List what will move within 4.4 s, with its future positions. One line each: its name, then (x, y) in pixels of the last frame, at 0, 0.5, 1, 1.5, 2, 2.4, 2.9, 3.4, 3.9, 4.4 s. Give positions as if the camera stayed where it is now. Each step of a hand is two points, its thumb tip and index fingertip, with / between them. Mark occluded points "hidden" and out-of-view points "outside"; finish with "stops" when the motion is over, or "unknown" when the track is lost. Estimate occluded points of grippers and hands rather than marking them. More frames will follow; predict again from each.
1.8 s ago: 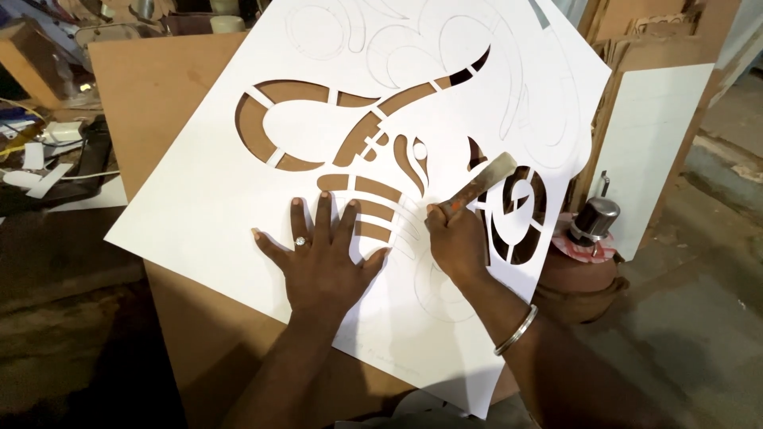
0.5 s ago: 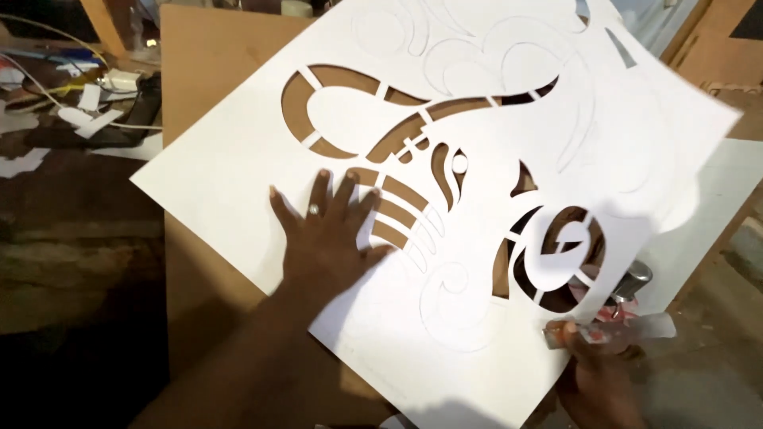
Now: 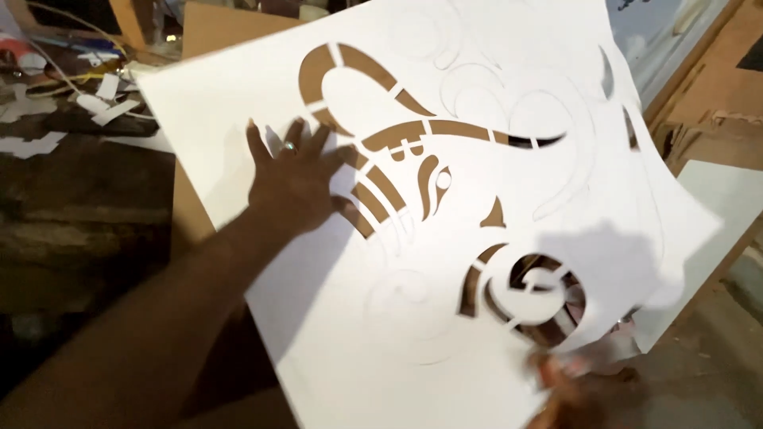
white paper stencil sheet: (429, 191) (400, 220) (387, 213) stops
flat metal cutting knife with orange mark: (572, 332) (538, 306) (406, 197) (400, 195) (389, 188) (384, 188) (404, 191) (376, 197) stops
left hand: (349, 209)/(349, 151) (325, 179)/(324, 141) (332, 221)/(322, 172) (332, 227)/(322, 177) (332, 227)/(321, 179) (332, 228)/(318, 178) (322, 217)/(315, 179) (316, 214)/(312, 180) stops

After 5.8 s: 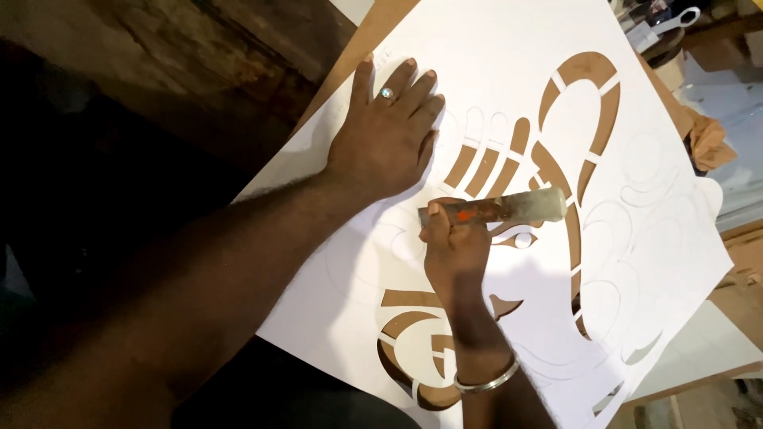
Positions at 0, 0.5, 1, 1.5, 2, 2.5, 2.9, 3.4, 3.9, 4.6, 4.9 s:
flat metal cutting knife with orange mark: (494, 210) (490, 200) (477, 187) (523, 215) (520, 206) (522, 205) (516, 216) (538, 241) (536, 223) (540, 226) (526, 230)
left hand: (431, 134)/(434, 97) (431, 135)/(434, 100) (433, 133)/(436, 96) (441, 151)/(442, 110) (432, 214)/(446, 155) (430, 214)/(446, 156) (430, 203)/(445, 161) (439, 192)/(439, 179) (445, 207)/(442, 200) (439, 196)/(443, 174) (452, 213)/(447, 182)
right hand: (436, 206)/(427, 215) (436, 202)/(426, 214) (427, 203)/(426, 210) (468, 201)/(453, 209) (469, 193)/(459, 195) (470, 193)/(455, 205) (462, 198)/(451, 198) (490, 214)/(483, 209) (487, 205)/(470, 215) (485, 204)/(467, 214) (478, 202)/(469, 198)

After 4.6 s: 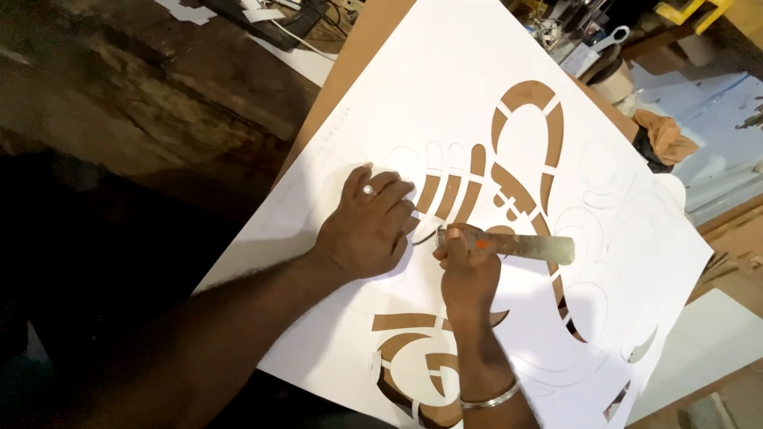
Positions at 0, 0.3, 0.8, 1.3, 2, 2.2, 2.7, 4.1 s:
flat metal cutting knife with orange mark: (507, 244) (495, 251) (516, 276) (514, 258) (508, 268) (512, 282) (523, 304) (502, 298)
left hand: (407, 233)/(407, 213) (421, 247)/(412, 220) (423, 235)/(425, 224) (432, 242)/(430, 231) (439, 255)/(429, 232) (437, 250)/(433, 235) (454, 254)/(443, 250) (310, 225)/(289, 171)
right hand: (453, 233)/(441, 244) (446, 232)/(439, 229) (467, 254)/(454, 262) (465, 243)/(454, 252) (461, 245)/(457, 237) (464, 249)/(462, 238) (484, 263)/(483, 249) (470, 252)/(467, 243)

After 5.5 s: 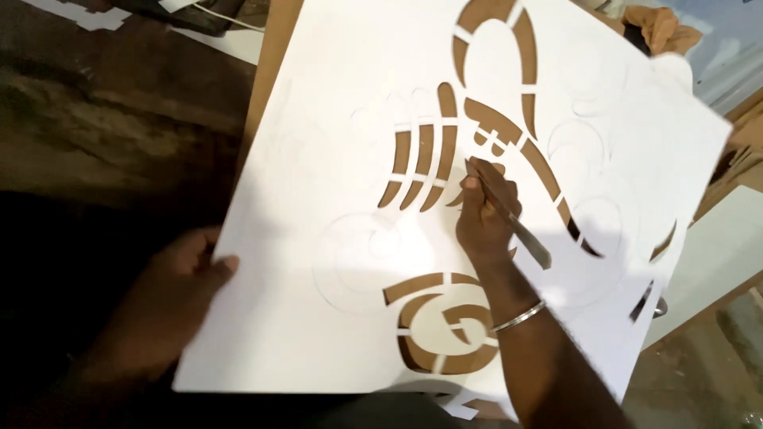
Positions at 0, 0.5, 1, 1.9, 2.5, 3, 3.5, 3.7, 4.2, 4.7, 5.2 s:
white paper stencil sheet: (467, 194) (489, 193) (486, 190) (491, 186) stops
flat metal cutting knife with orange mark: (509, 217) (532, 209) (554, 204) (516, 195) (514, 172) (510, 178) (515, 182) (523, 187) (519, 192) (518, 207) (512, 227)
left hand: (241, 258)/(241, 252) (309, 267)/(283, 220) (414, 237)/(419, 184) (414, 233)/(416, 183) (413, 233)/(416, 182) (413, 232)/(415, 184) (414, 233)/(416, 184) (415, 231)/(416, 183) (416, 229)/(417, 182) (417, 226)/(419, 180) (417, 238)/(431, 191)
right hand: (471, 176)/(474, 161) (503, 167)/(503, 153) (497, 181)/(497, 169) (464, 189)/(453, 207) (464, 183)/(457, 197) (460, 187)/(454, 200) (464, 191)/(458, 201) (465, 187)/(461, 195) (467, 186)/(462, 192) (465, 195)/(460, 195) (460, 207)/(459, 199)

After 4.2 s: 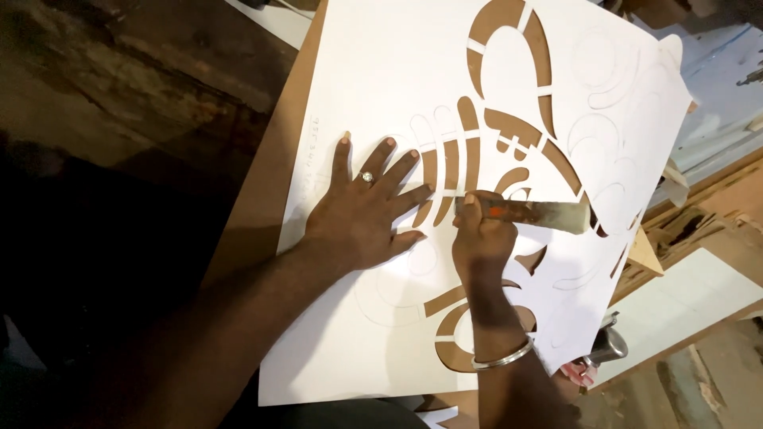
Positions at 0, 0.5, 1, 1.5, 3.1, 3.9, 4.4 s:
white paper stencil sheet: (498, 203) (498, 203) (498, 203) (498, 203) (484, 195) (489, 189) (502, 206)
flat metal cutting knife with orange mark: (523, 212) (519, 227) (510, 245) (522, 260) hidden (549, 371) (605, 395)
left hand: (418, 237)/(424, 187) (419, 233)/(427, 186) (419, 246)/(437, 199) (431, 255)/(450, 205) (426, 239)/(441, 189) (445, 249)/(455, 207) (431, 296)/(450, 258)
right hand: (473, 198)/(465, 203) (469, 206)/(463, 205) (462, 218)/(461, 209) (485, 227)/(482, 214) (537, 387)/(550, 377) (593, 375)/(603, 370) (592, 396)/(598, 395)

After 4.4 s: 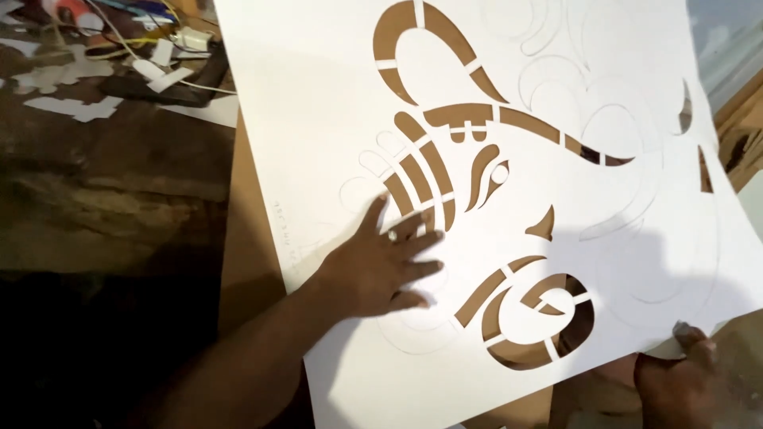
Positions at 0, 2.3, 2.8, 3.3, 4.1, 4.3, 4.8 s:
white paper stencil sheet: (482, 187) (470, 178) (468, 188) (434, 213) stops
flat metal cutting knife with orange mark: (689, 337) hidden (584, 218) (458, 126) (429, 96) stops
left hand: (429, 301)/(439, 257) (379, 191)/(379, 147) (378, 192)/(379, 142) (366, 178)/(388, 102) (376, 158)/(392, 80) (375, 159)/(393, 82) (379, 161)/(389, 74)

